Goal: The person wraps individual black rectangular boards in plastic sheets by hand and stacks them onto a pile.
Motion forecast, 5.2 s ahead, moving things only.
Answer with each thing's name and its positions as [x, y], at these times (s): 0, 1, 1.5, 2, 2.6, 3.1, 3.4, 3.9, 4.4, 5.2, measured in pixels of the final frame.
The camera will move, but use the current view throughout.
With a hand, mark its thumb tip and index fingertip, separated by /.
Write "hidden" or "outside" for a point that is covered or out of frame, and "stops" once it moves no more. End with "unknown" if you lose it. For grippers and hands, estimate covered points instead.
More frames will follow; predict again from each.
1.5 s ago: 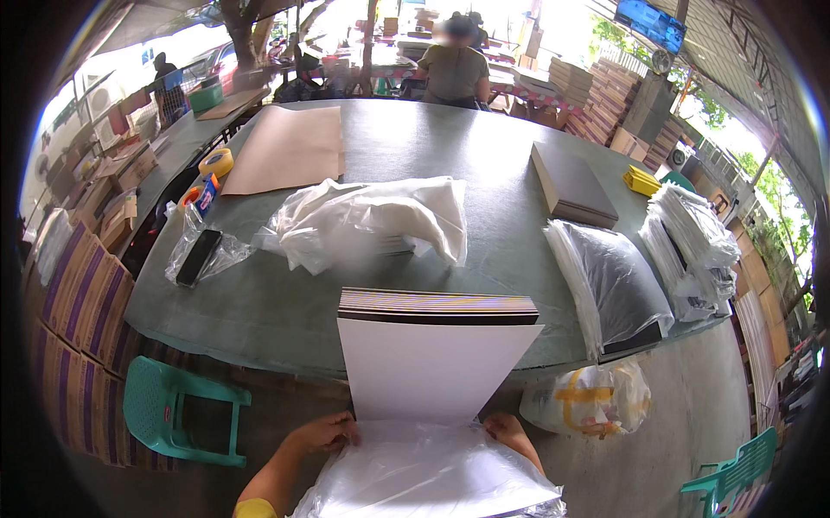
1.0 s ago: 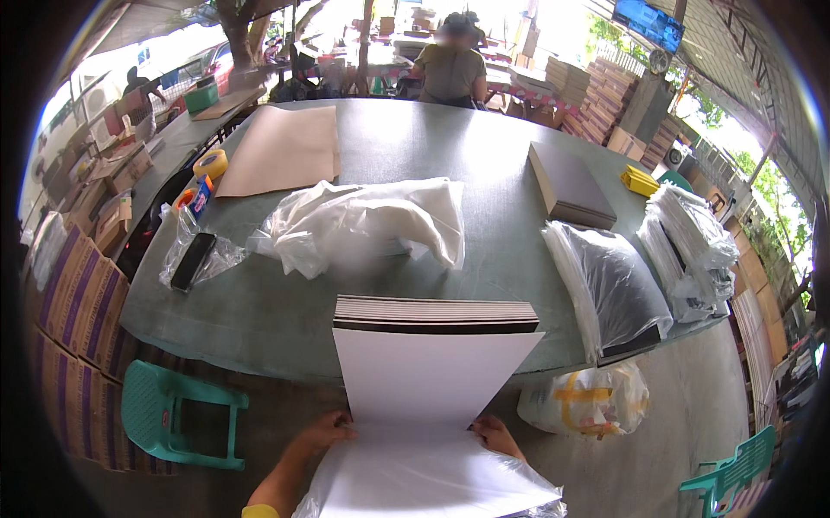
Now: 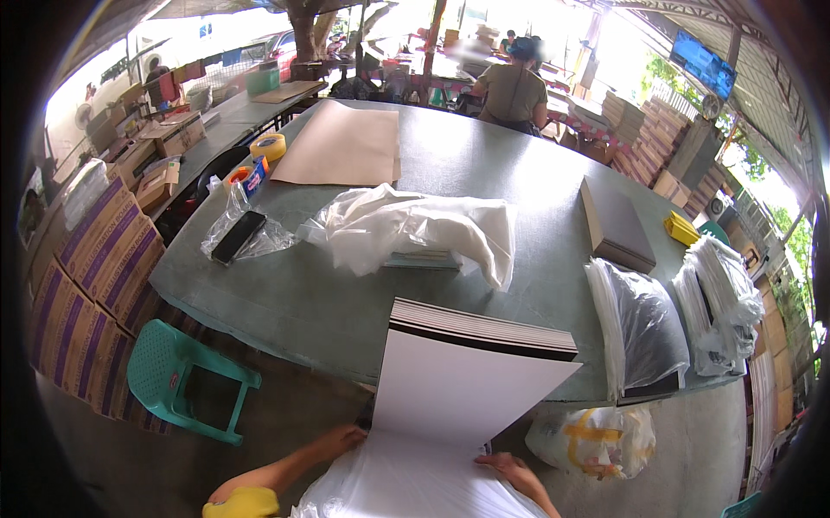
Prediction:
clear plastic sleeve: hidden [433, 220] [352, 313] [422, 445] [458, 411] [454, 406] [463, 412] [418, 403] [442, 398] [461, 447]
left hand: [360, 443]/[365, 434] [404, 186]/[411, 180] [403, 417]/[415, 401] [410, 407]/[407, 398] [438, 400]/[429, 409] [430, 391]/[419, 387] [431, 404]/[424, 399] [354, 352]/[347, 357] [459, 433]/[459, 429] [434, 420]/[432, 425]
right hand: [497, 462]/[480, 462] [485, 509]/[468, 489] [524, 487]/[517, 466] [443, 475]/[442, 455] [486, 427]/[479, 405] [494, 423]/[493, 429] [506, 425]/[505, 431] [528, 411]/[512, 428] [480, 442]/[514, 376] [475, 455]/[458, 462]

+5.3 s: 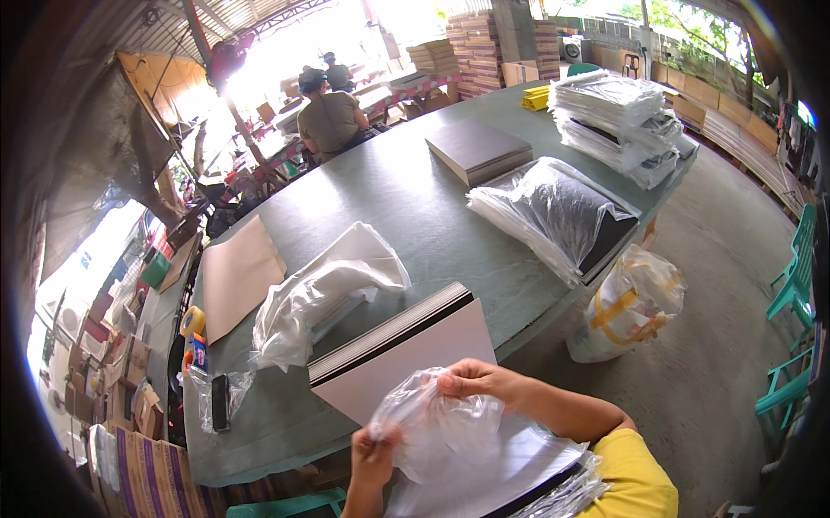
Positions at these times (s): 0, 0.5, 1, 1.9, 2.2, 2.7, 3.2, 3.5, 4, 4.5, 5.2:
black and white board: [415, 359] [415, 359] [415, 359] [415, 359] [415, 359] [415, 359] [421, 402] [437, 435] [492, 473] [463, 473] [494, 479]
clear plastic sleeve: [437, 425] [432, 423] [436, 432] [449, 415] [463, 408] [461, 383] [400, 371] [426, 414] [489, 471] [458, 474] [486, 479]
left hand: [389, 430]/[395, 429] [365, 423]/[382, 431] [393, 473]/[402, 466] [397, 449]/[388, 434] [410, 468]/[407, 448] [414, 490]/[392, 487] [316, 412]/[314, 388] [334, 458]/[334, 420] [407, 466]/[411, 463] [375, 475]/[376, 465] [267, 387]/[266, 385]
right hand: [438, 390]/[426, 408] [429, 351]/[422, 369] [488, 385]/[483, 408] [530, 410]/[526, 406] [536, 395]/[530, 384] [523, 279]/[515, 274] [517, 315]/[490, 303] [544, 356]/[524, 350] [518, 401]/[519, 401] [546, 456]/[521, 474] [481, 438]/[475, 437]

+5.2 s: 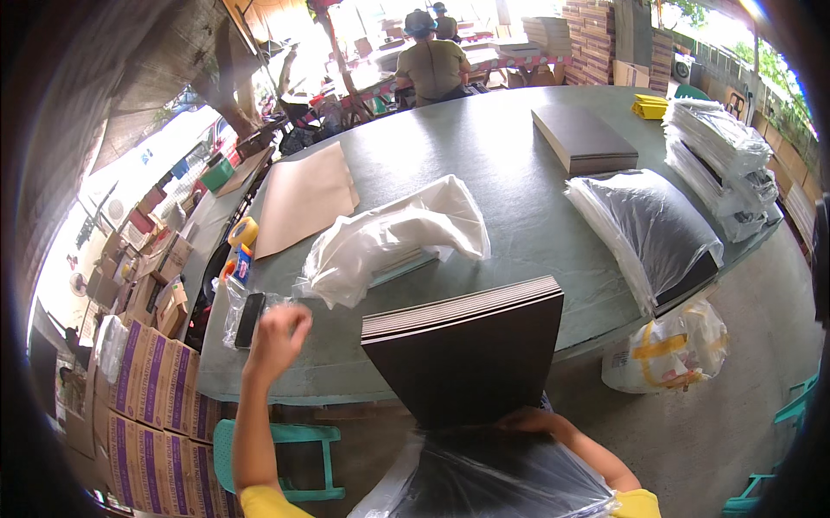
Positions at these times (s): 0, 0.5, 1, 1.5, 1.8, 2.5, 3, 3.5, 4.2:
clear plastic sleeve: hidden [388, 227] [366, 239] [396, 397] [417, 426] [448, 405] [423, 407] [440, 400] [484, 395]
left hand: [306, 326]/[305, 324] [378, 220]/[372, 222] [359, 211]/[352, 216] [424, 431]/[424, 416] [448, 433]/[448, 425] [371, 389]/[382, 386] [471, 414]/[464, 386] [486, 409]/[479, 380] [372, 443]/[375, 433]
right hand: [499, 431]/[492, 428] [499, 425]/[494, 424] [499, 426]/[493, 425] [504, 427]/[499, 426] [467, 439]/[469, 426] [518, 430]/[511, 419] [470, 399]/[485, 404] [496, 397]/[498, 399] [587, 338]/[576, 340]

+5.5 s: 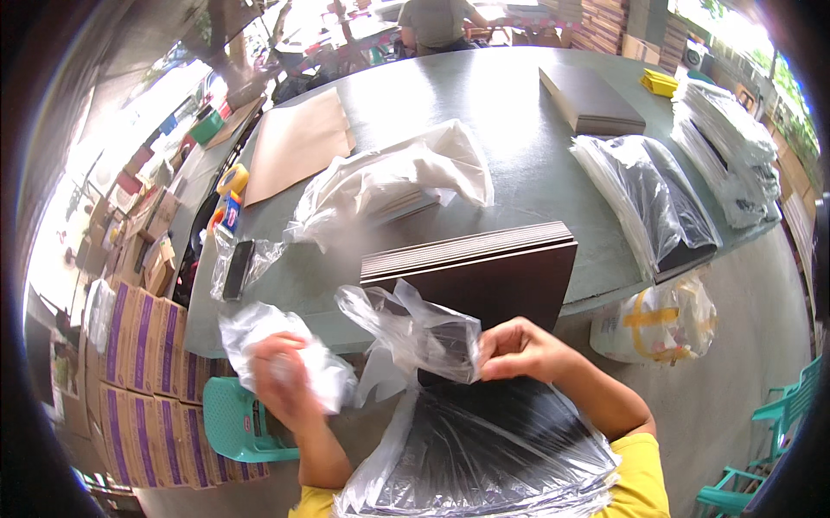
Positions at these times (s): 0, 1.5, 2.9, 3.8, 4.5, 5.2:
black and white board: [486, 294] [486, 294] [460, 350] [463, 368] [519, 407] [500, 418]
clear plastic sleeve: [415, 334] [481, 407] [410, 325] [443, 354] [511, 408] [489, 421]
clear plastic sleeve: [285, 352] [333, 396] [326, 351] [315, 334] [372, 366] [366, 389]
left hand: [319, 361]/[310, 349] [416, 426]/[443, 427] [353, 314]/[342, 277] [366, 359]/[366, 329] [426, 384]/[426, 375] [421, 393]/[418, 390]
right hand: [489, 372]/[487, 370] [549, 420]/[540, 412] [584, 281]/[574, 243] [609, 292]/[598, 276] [543, 366]/[546, 365] [550, 370]/[543, 365]

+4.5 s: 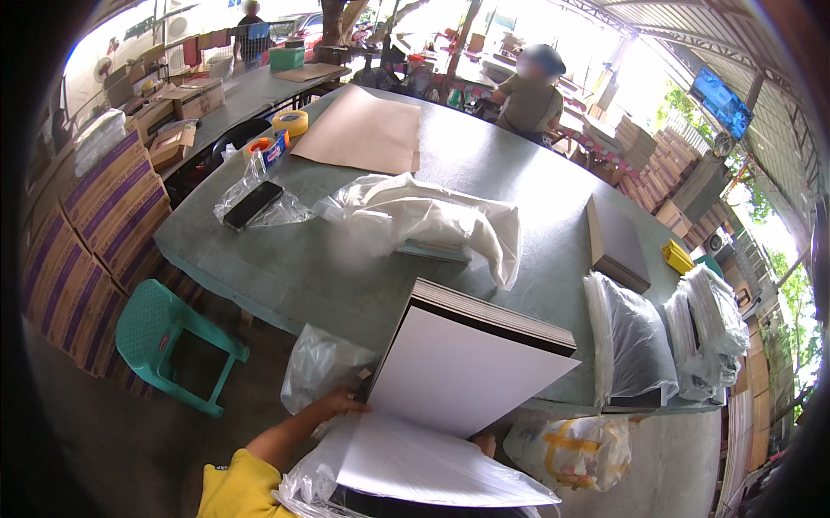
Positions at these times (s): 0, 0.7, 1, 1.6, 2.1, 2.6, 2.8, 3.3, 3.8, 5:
black and white board: [434, 466] [425, 468] [418, 471] [417, 464] [415, 481] stops
clear plastic sleeve: [431, 464] [419, 466] [411, 469] [410, 461] [408, 480] stops
clear plastic sleeve: [324, 366] [316, 385] [319, 381] [312, 388] [331, 386] [420, 384] [461, 382] [439, 386] [433, 383] [367, 380]
left hand: [367, 408]/[368, 400] [367, 415]/[362, 410] [365, 419]/[362, 411] [359, 407]/[356, 390] [398, 454]/[404, 453] [492, 391]/[494, 354] [458, 387]/[458, 360] [426, 367]/[420, 348] [377, 339]/[369, 339] [483, 444]/[479, 431]
right hand: [469, 441]/[471, 442] [486, 446]/[479, 440] [470, 447]/[470, 451] [476, 431]/[475, 431] [456, 454]/[448, 450] [461, 397]/[458, 375] [470, 396]/[481, 360] [485, 409]/[488, 401] [527, 394]/[523, 394] [503, 401]/[512, 368]

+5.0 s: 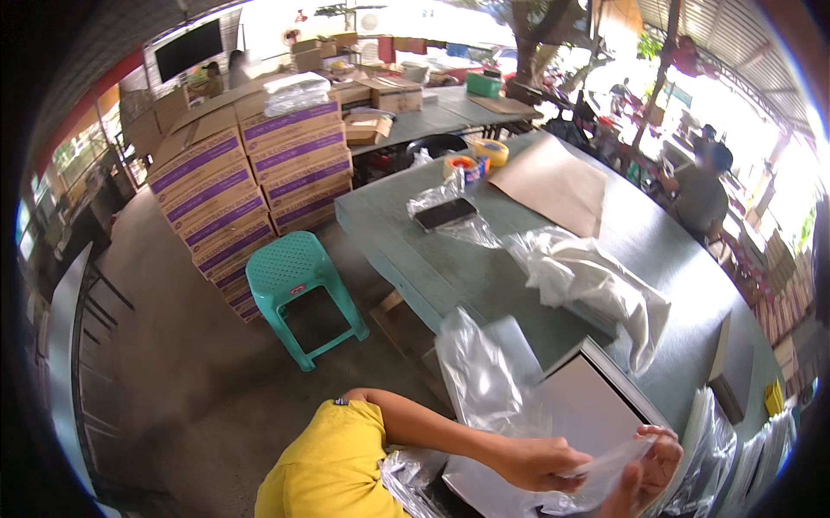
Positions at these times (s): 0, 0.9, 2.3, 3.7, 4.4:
black and white board: [590, 414] [590, 414] [590, 414] [459, 495] [509, 500]
clear plastic sleeve: [512, 401] [500, 447] [562, 425] [456, 495] [510, 504]
left hand: [574, 489]/[575, 477] [530, 468]/[534, 462] [534, 386]/[529, 380] [456, 428]/[455, 423] [427, 435]/[439, 419]
right hand: [609, 457]/[627, 432] [608, 473]/[595, 465] [656, 475]/[662, 458] [528, 490]/[530, 487] outside

